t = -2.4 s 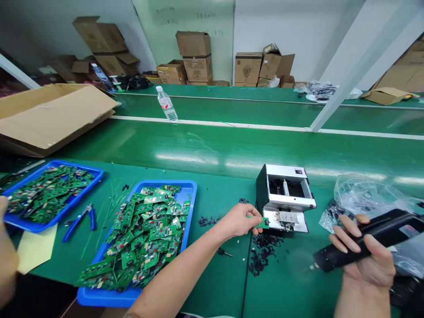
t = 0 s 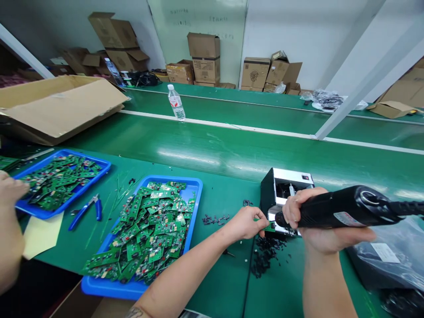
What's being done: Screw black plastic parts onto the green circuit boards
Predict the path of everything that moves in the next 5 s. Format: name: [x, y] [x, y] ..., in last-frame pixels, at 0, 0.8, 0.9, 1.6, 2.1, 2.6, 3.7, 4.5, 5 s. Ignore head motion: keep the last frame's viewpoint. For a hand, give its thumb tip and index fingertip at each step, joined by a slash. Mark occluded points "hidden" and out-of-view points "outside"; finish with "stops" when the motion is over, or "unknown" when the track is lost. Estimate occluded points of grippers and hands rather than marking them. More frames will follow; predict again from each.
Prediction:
black electric screwdriver: [331, 210] [366, 226] [364, 227] [351, 228] [342, 231] [372, 236] [324, 245] stops
green circuit board: [267, 225] [268, 225] [268, 226] [267, 225] [268, 225] [261, 220] [247, 215] [257, 236] [258, 239]
left hand: [269, 222]/[267, 227] [270, 223]/[266, 228] [270, 223]/[267, 227] [270, 224]/[267, 228] [269, 223]/[267, 228] [262, 221]/[258, 220] [255, 217]/[252, 212] [264, 239]/[261, 239] [263, 246]/[262, 239]
right hand: [384, 242]/[298, 201] outside/[329, 212] outside/[328, 212] outside/[322, 212] [413, 279]/[304, 218] outside/[344, 211] [268, 250]/[268, 245] [266, 244]/[265, 245] [268, 245]/[265, 238]

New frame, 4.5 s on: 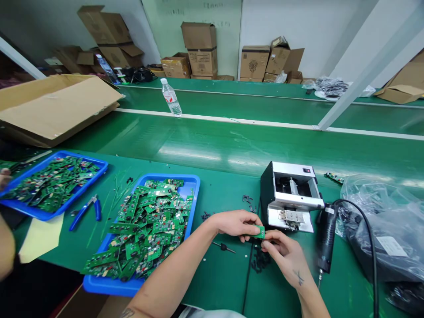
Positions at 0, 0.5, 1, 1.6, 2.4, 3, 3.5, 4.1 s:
black electric screwdriver: [327, 239] [327, 239] [327, 239] [327, 239] [336, 237] [344, 234] [361, 225] [355, 215]
green circuit board: [257, 231] [257, 235] [256, 237] [257, 233] [263, 215] stops
left hand: [264, 235]/[261, 234] [262, 241]/[262, 235] [263, 244]/[260, 239] [264, 238]/[265, 235] [271, 217]/[265, 217] stops
right hand: [266, 240]/[265, 241] [268, 240]/[265, 233] [267, 245]/[266, 242] [268, 240]/[265, 238] [326, 226]/[327, 221] unknown

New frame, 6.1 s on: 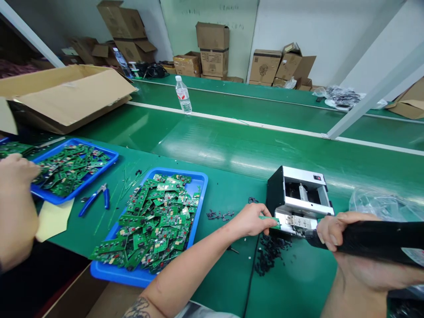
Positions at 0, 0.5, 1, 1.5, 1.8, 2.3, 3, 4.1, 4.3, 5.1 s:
black electric screwdriver: [378, 241] [368, 238] [363, 235] [359, 237] [373, 232] [332, 237] hidden [324, 242] stops
green circuit board: [271, 222] [270, 221] [270, 221] [271, 222] [269, 224] [249, 188] [253, 153] stops
green circuit board: hidden hidden hidden hidden hidden hidden hidden hidden [209, 189] [235, 222]
left hand: [280, 223]/[272, 223] [279, 223]/[271, 223] [280, 223]/[272, 223] [280, 223]/[271, 223] [279, 225]/[271, 226] [255, 185]/[254, 187] [193, 183]/[193, 174] [192, 192]/[193, 192] [211, 191]/[212, 189] [236, 226]/[240, 221]
right hand: outside/[339, 232] [412, 264]/[336, 217] outside/[326, 215] [408, 287]/[319, 219] outside/[357, 210] [325, 216]/[324, 218] [319, 222]/[320, 214] [244, 225]/[242, 226] [243, 226]/[241, 221] [244, 226]/[242, 221]

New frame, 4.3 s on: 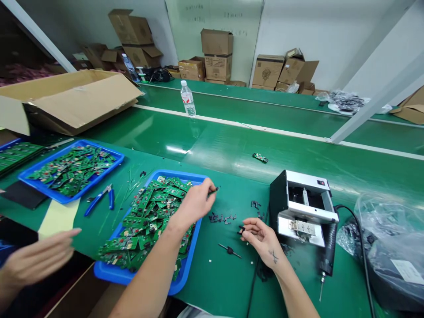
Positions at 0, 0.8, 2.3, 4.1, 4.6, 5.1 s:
black electric screwdriver: [329, 249] [329, 249] [329, 249] hidden [387, 251] [377, 226]
green circuit board: [212, 192] [238, 226] [239, 223] [272, 224] stops
left hand: [214, 194]/[215, 192] [238, 230]/[242, 225] [240, 228]/[245, 224] [275, 228]/[275, 224] stops

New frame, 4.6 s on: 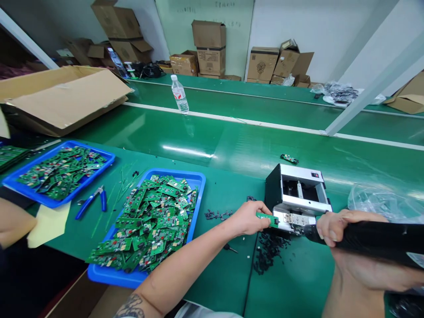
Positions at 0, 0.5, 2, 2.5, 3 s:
black electric screwdriver: [378, 240] [368, 217] hidden [371, 239] [362, 238]
right hand: outside/[344, 222] outside/[329, 202] unknown

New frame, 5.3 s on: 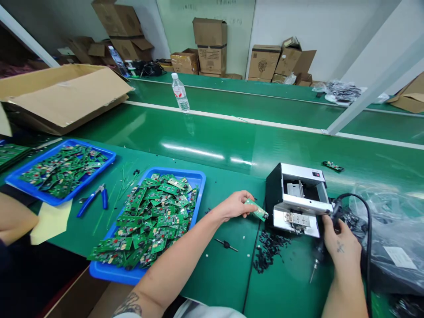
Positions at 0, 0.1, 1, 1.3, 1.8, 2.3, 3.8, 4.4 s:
black electric screwdriver: [329, 231] [328, 232] [326, 238] [326, 238] [326, 238] [326, 238] [326, 238] [338, 238]
green circuit board: [256, 209] [258, 209] [253, 209] [260, 231] [261, 238] [261, 240] [263, 230] [266, 215]
small black plastic part: hidden hidden hidden [266, 240] [268, 247] [268, 251] [271, 236] hidden
left hand: [259, 209]/[255, 203] [261, 208]/[256, 202] [260, 209]/[258, 208] [259, 233]/[262, 232] [264, 245]/[267, 238] [264, 249]/[268, 245] [266, 235]/[268, 234] [272, 217]/[268, 217]

